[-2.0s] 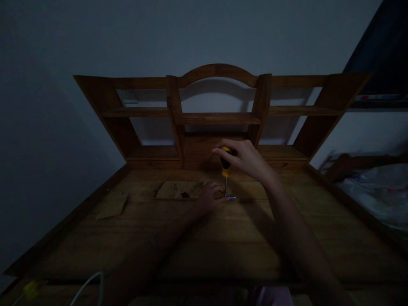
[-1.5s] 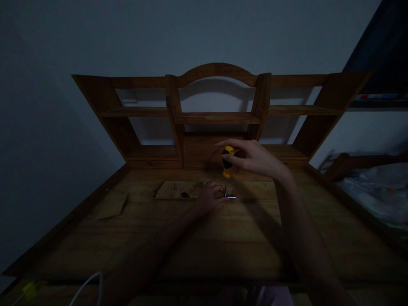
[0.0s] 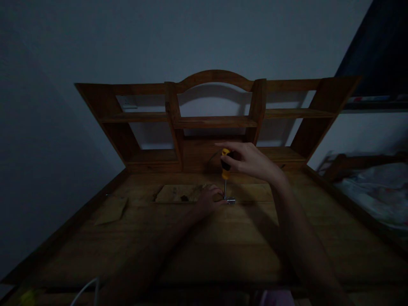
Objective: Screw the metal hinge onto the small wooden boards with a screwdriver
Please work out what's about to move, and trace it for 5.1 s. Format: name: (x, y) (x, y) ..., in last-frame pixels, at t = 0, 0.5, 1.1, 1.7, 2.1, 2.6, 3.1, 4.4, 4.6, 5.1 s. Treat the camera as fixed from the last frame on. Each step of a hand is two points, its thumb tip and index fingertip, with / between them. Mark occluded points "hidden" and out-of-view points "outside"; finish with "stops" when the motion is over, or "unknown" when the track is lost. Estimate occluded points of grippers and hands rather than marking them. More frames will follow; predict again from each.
right hand: (225, 157)/(215, 146) (219, 156)/(225, 152) (218, 156)/(224, 153) (222, 160)/(215, 154) (221, 159)/(218, 153) (224, 161)/(217, 148) (225, 159)/(219, 153) (224, 161)/(216, 148) (222, 161)/(216, 155) (220, 161)/(220, 155)

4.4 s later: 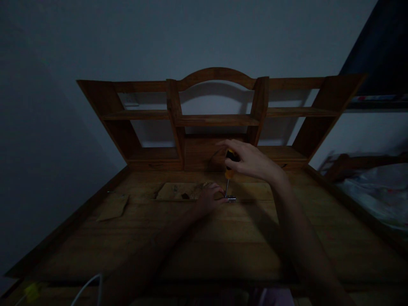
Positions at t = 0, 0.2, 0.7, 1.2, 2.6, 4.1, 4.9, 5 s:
right hand: (226, 159)/(218, 146) (224, 159)/(217, 153) (221, 159)/(221, 154) (221, 160)/(223, 156) (233, 163)/(221, 154) (223, 158)/(225, 153) (222, 157)/(226, 152) (225, 158)/(223, 150)

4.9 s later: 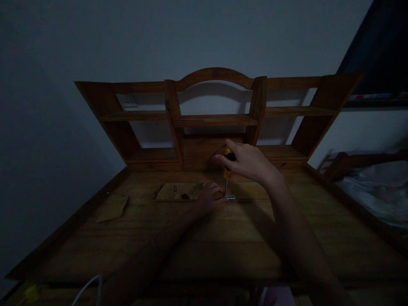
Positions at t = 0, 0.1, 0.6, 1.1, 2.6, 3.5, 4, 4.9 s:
right hand: (221, 157)/(225, 151) (224, 157)/(222, 150) (221, 158)/(223, 152) (221, 158)/(218, 154) (225, 157)/(225, 155) (224, 164)/(228, 156) (232, 160)/(219, 155) (229, 161)/(219, 156)

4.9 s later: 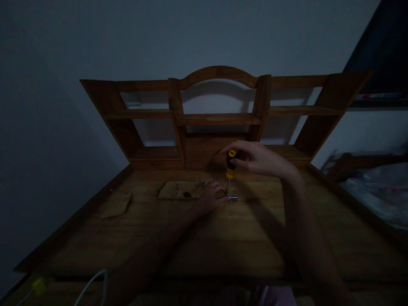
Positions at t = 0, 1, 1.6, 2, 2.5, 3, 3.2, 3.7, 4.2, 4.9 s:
right hand: (233, 160)/(222, 155) (224, 157)/(230, 153) (223, 157)/(231, 155) (226, 162)/(220, 153) (225, 159)/(226, 152) (226, 156)/(231, 151) (227, 157)/(224, 150) (220, 158)/(226, 151) (226, 158)/(234, 152) (225, 156)/(232, 153)

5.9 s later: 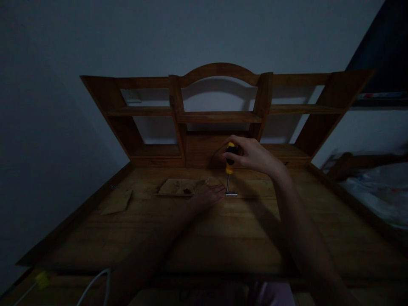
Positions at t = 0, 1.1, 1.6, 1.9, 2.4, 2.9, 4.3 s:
right hand: (226, 156)/(226, 148) (227, 151)/(226, 141) (226, 150)/(228, 146) (230, 153)/(223, 141) (229, 150)/(227, 145) (223, 154)/(224, 146) (231, 153)/(222, 138)

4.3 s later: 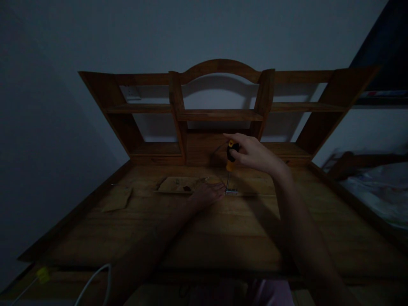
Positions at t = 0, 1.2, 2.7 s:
right hand: (231, 151)/(222, 136) (225, 154)/(228, 146) (226, 154)/(227, 145)

